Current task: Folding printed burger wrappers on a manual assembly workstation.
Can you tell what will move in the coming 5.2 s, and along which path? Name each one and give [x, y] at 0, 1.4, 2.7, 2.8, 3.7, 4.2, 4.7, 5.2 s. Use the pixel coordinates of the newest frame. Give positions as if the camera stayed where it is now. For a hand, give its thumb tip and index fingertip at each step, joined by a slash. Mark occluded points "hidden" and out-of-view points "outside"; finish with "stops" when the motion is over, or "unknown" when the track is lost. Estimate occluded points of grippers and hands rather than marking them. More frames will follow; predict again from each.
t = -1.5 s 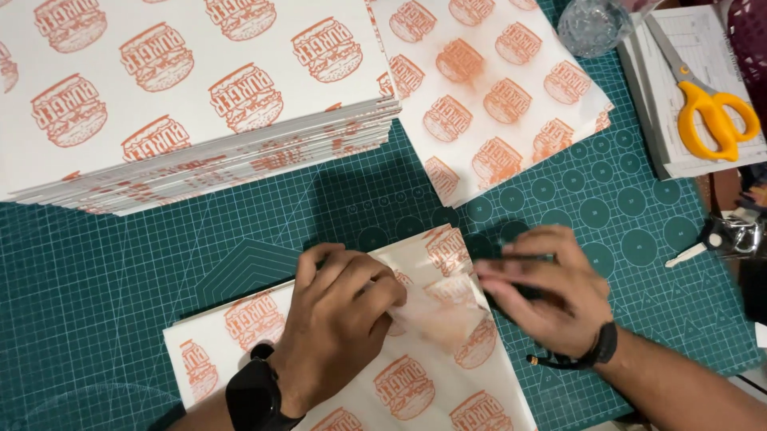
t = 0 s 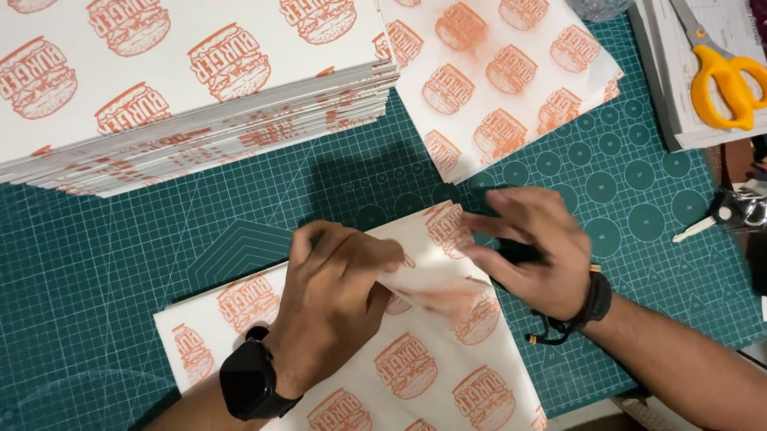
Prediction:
left hand: [381, 276]/[395, 260] [369, 278]/[394, 277] [369, 285]/[394, 280] [370, 277]/[396, 269] [368, 282]/[400, 280] stops
right hand: [466, 250]/[491, 198] [488, 266]/[495, 236] [485, 273]/[494, 254] [488, 246]/[494, 229] [467, 263]/[468, 245] [462, 250]/[475, 233] [469, 242]/[474, 211] [471, 237]/[475, 208]

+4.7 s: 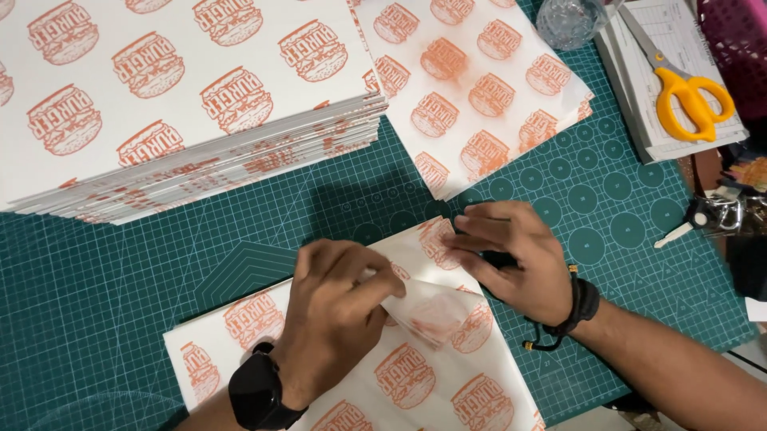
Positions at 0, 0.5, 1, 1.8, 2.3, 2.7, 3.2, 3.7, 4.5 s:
left hand: [365, 297]/[395, 293] [366, 297]/[396, 294] [366, 294]/[397, 291] [363, 294]/[393, 274] [371, 303]/[394, 295] [373, 294]/[395, 292] [376, 302]/[396, 296] [374, 298]/[396, 290] [367, 294]/[390, 292]
right hand: [460, 255]/[463, 225] [461, 250]/[463, 222] [472, 279]/[473, 264] [464, 253]/[487, 219] [482, 262]/[484, 255] [455, 272]/[456, 259] [455, 251]/[462, 221] [454, 251]/[459, 224] [469, 280]/[482, 265]

